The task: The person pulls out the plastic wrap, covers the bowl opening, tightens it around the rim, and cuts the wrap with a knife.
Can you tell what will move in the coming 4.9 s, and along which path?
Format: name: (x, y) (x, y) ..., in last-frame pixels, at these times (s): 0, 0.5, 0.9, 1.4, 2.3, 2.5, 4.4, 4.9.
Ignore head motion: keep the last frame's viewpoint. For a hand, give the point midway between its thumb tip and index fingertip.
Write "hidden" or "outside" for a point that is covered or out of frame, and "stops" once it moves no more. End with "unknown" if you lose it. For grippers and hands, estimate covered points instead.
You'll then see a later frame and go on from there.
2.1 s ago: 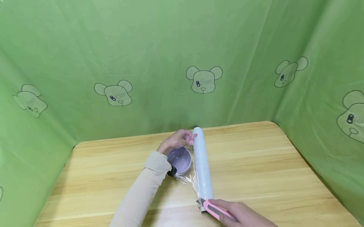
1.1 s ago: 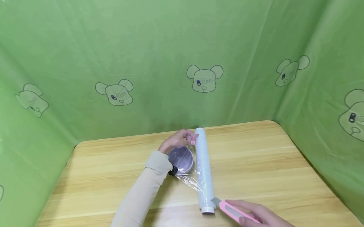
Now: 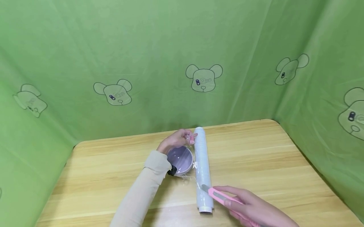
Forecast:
pink utility knife: (222, 198) (224, 192) (217, 206) (224, 221) (220, 211) (225, 214) hidden (236, 207)
right hand: (228, 193) (221, 184) (220, 201) (233, 213) (222, 204) (229, 207) unknown

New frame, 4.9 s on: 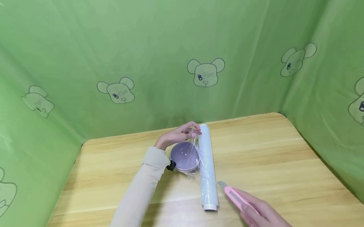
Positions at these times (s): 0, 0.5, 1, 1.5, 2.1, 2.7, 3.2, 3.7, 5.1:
pink utility knife: (239, 200) (253, 194) (268, 182) (260, 161) (249, 151) (242, 152) (236, 152) stops
roll of plastic wrap: (208, 166) (207, 167) (207, 167) (207, 167) (207, 167) (207, 167) (207, 167) (210, 167) (241, 162)
left hand: (206, 134) (199, 136) (192, 137) (181, 142) (183, 153) (186, 156) (187, 156) (182, 156) (183, 156)
right hand: (244, 196) (255, 182) (263, 167) (264, 157) (258, 147) (255, 149) (232, 144) (213, 150) (208, 171)

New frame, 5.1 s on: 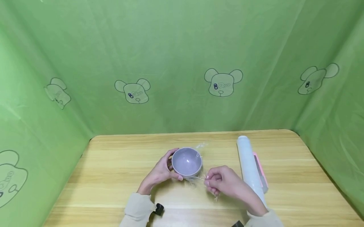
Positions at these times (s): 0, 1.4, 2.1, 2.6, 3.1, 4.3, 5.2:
right hand: (214, 182) (210, 184) (214, 157) (214, 164) (216, 149) (217, 142) (216, 152)

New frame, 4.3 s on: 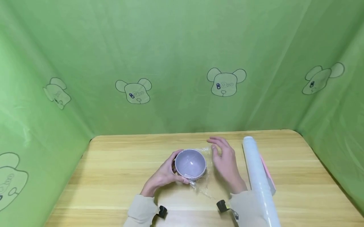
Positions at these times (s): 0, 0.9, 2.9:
right hand: (220, 143) (218, 153) (223, 154)

